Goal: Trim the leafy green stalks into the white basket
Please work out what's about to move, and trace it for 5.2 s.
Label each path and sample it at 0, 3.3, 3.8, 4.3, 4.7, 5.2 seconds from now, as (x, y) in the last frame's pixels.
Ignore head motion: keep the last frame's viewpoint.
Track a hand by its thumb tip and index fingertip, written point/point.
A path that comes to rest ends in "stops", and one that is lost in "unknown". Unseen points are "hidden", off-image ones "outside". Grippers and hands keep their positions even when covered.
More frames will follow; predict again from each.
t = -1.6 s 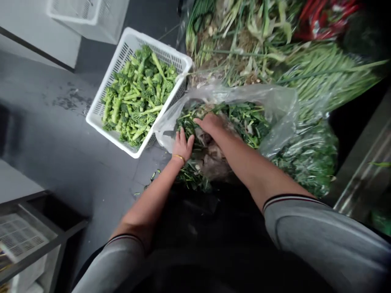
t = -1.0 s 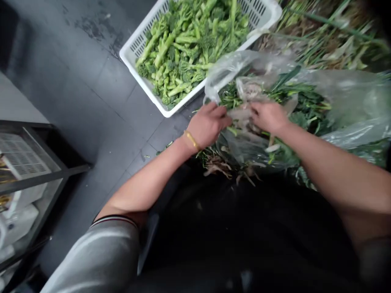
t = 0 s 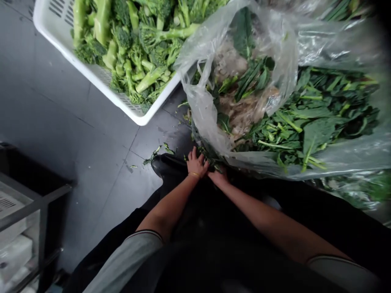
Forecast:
handful of green leaf scraps: hidden (195, 170) (195, 156) (197, 150) (192, 162) (184, 155)
left hand: (208, 157)/(205, 151) (151, 152)/(143, 144) (187, 150)/(184, 142) (193, 130)/(195, 119) (182, 166)/(185, 156) (183, 165)/(184, 152)
right hand: (206, 168)/(209, 164) (209, 199)/(212, 198) (197, 176)/(192, 171) unknown

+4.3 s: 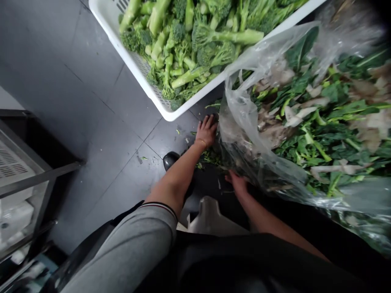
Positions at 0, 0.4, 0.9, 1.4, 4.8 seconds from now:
handful of green leaf scraps: (212, 156) (204, 167) (197, 159) (386, 148) hidden
left hand: (213, 135)/(217, 125) (194, 168)/(198, 159) (194, 167)/(197, 155) (354, 209)/(384, 143) (187, 148)/(185, 139)

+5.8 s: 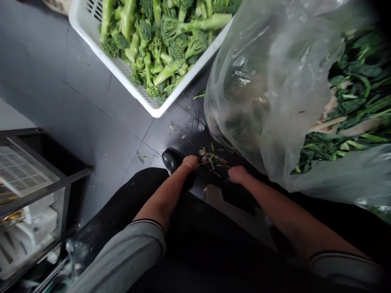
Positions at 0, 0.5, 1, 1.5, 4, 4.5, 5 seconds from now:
white basket of green stalks: (156, 45) (156, 45) (156, 45) (156, 45) (161, 4) (156, 60) (150, 67)
handful of small stem and peel bits: (211, 159) (209, 156) (204, 155) outside hidden hidden hidden
left hand: (199, 164)/(198, 162) (201, 167)/(199, 155) (205, 160)/(205, 156) unknown

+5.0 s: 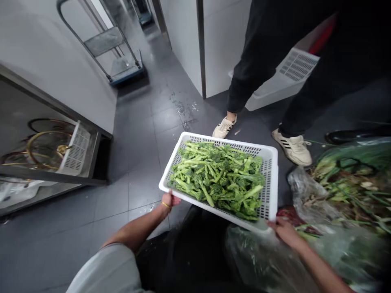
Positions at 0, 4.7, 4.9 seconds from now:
white basket of green stalks: (219, 177) (254, 137) (254, 137)
clear plastic bag of trimmings: (299, 260) outside outside
left hand: (172, 186)/(179, 192) (337, 263)/(328, 254) (372, 292)/(366, 286)

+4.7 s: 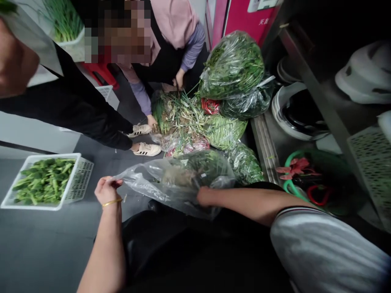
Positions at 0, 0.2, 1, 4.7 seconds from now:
clear plastic bag of trimmings: (180, 181) (181, 178) (193, 181) (181, 177)
left hand: (115, 179)/(114, 180) (120, 177)/(119, 177) (172, 205)/(172, 209) (144, 185)/(147, 182)

